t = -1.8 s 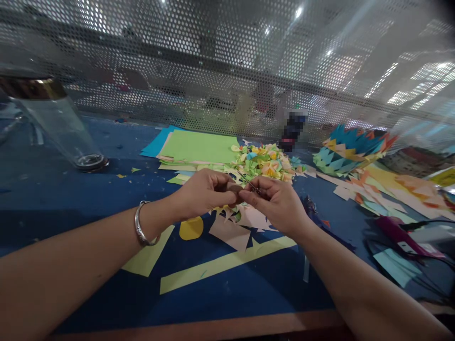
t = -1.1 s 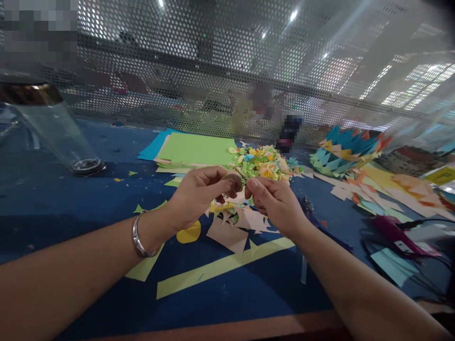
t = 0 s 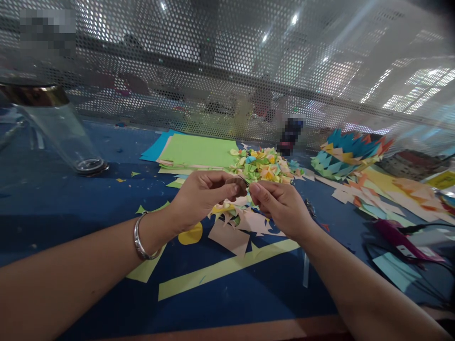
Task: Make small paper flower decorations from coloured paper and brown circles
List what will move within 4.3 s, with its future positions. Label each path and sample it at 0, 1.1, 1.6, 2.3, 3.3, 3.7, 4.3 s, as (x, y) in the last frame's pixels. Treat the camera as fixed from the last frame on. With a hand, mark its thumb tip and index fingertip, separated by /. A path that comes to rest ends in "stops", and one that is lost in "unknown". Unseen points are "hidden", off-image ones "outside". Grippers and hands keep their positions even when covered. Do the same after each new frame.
brown round disc: (238, 187) (235, 185) (236, 187) (236, 189) (236, 196) stops
left hand: (243, 187)/(245, 192) (240, 188)/(245, 187) (240, 191)/(245, 193) (238, 194)/(243, 196) (238, 201)/(244, 206) stops
right hand: (251, 186)/(262, 208) (250, 188)/(265, 209) (248, 189)/(265, 209) (250, 187)/(266, 208) (248, 191)/(265, 211) (247, 193)/(264, 211) (246, 195)/(264, 212)

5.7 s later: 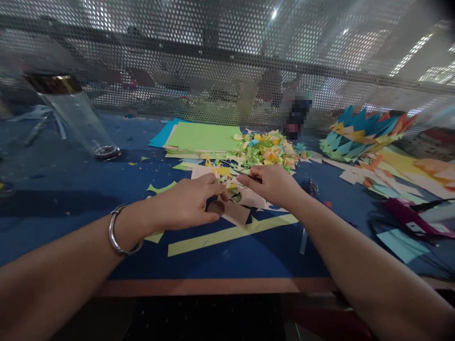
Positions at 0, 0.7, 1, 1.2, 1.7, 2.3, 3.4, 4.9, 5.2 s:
brown round disc: (216, 207) (206, 229) stops
peach paper circle: hidden (218, 215) (218, 197) (215, 187) (218, 183) (219, 185) (222, 188) stops
small dark scissors: (249, 175) (248, 184) (247, 185) (245, 185) hidden hidden hidden hidden hidden
left hand: (218, 215)/(228, 205) (218, 215)/(216, 210) (220, 197)/(221, 195) (220, 183)/(218, 183) (221, 178)/(214, 181) (222, 181)/(225, 185) (228, 190)/(228, 192) (218, 199)/(214, 201) (215, 198)/(210, 200)
right hand: (238, 177)/(261, 187) (240, 186)/(259, 193) (241, 189)/(258, 193) (243, 190)/(259, 194) (227, 194)/(226, 189) (230, 188)/(232, 191) (231, 187)/(232, 191) (231, 199)/(232, 199) (235, 197)/(235, 196)

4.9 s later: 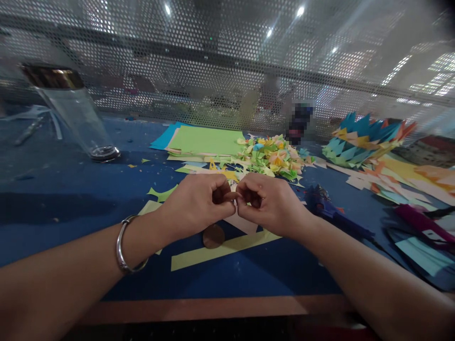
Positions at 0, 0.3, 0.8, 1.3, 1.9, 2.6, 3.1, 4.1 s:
peach paper circle: (232, 195) (232, 193) (234, 192) (237, 194) (230, 185) (233, 184) stops
left hand: (228, 203)/(223, 205) (225, 202)/(220, 204) (227, 200)/(222, 202) (236, 193)/(235, 182) (232, 175)/(227, 179) (237, 177)/(237, 184) (244, 193)/(243, 189) (238, 194)/(237, 189)
right hand: (241, 203)/(244, 203) (246, 200)/(246, 200) (245, 199)/(246, 201) (248, 201)/(248, 201) (240, 194)/(233, 191) (241, 189)/(242, 191) (241, 187)/(244, 189) (240, 190)/(240, 189)

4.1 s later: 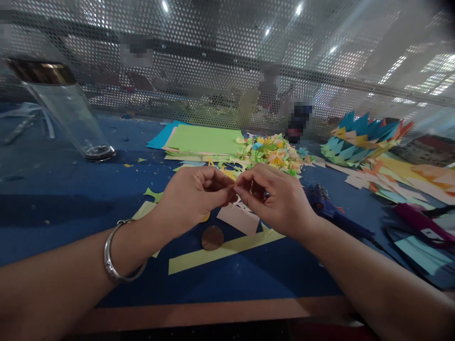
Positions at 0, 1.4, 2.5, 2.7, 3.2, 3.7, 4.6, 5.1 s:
peach paper circle: (234, 188) (236, 193) (239, 215) stops
yellow paper circle: (205, 217) (205, 217) (218, 188) (222, 183) (234, 186) (230, 188) (228, 191) (232, 193)
left hand: (237, 195)/(236, 190) (233, 197)/(224, 214) (222, 182)/(218, 181) (227, 181)/(226, 178) (237, 188)/(234, 186) (234, 192)/(234, 189) (225, 199)/(227, 200) (220, 201)/(218, 198)
right hand: (240, 190)/(240, 190) (241, 194)/(246, 196) (244, 198)/(240, 195) (243, 199)/(235, 193) (242, 192)/(243, 194) (241, 191)/(243, 193) (241, 199)/(243, 201) (245, 203)/(247, 202)

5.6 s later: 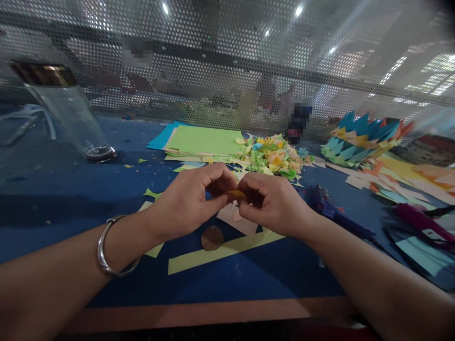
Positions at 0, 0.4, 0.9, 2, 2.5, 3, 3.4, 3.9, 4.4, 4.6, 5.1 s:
yellow paper circle: (235, 194) (230, 186) (229, 185) (233, 180) (235, 179) (234, 184) (231, 183) (233, 185) (235, 186) (236, 184) (229, 179)
left hand: (237, 196)/(236, 193) (232, 188)/(226, 187) (232, 179)/(222, 183) (236, 172)/(235, 178) (241, 184)/(239, 178) (237, 190)/(239, 187) (242, 190)/(243, 195) (241, 193)/(241, 200) (242, 192)/(239, 204) (243, 188)/(245, 184) (231, 176)/(231, 179)
right hand: (245, 204)/(245, 204) (249, 193)/(248, 194) (242, 192)/(234, 189) (241, 186)/(243, 186) (241, 185)/(245, 184) (241, 188)/(242, 186) (239, 191)/(243, 187) (238, 193)/(245, 189) (241, 189)/(246, 191) (243, 189)/(247, 191) (240, 211)/(241, 210)

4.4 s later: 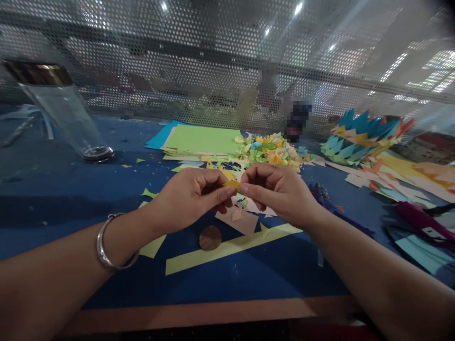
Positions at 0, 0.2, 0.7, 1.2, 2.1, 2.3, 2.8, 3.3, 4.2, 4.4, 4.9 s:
peach paper circle: (237, 215) (237, 215) (236, 215) (238, 180) (236, 187) (232, 185) stops
yellow paper circle: (232, 186) (234, 184) (227, 179) (226, 179) (229, 182) (229, 179) stops
left hand: (239, 192)/(237, 204) (240, 188)/(243, 184) (228, 175)/(229, 179) (229, 176)/(230, 177) (234, 183)/(231, 179) (233, 183)/(228, 176) (235, 184)/(229, 178) (235, 185)/(231, 183) (235, 185)/(227, 177) stops
right hand: (239, 189)/(244, 191) (241, 189)/(245, 190) (238, 211)/(239, 210) (243, 187)/(245, 188) (236, 194)/(234, 194) (238, 185)/(235, 187) (237, 184)/(240, 185) (236, 189)/(242, 188) stops

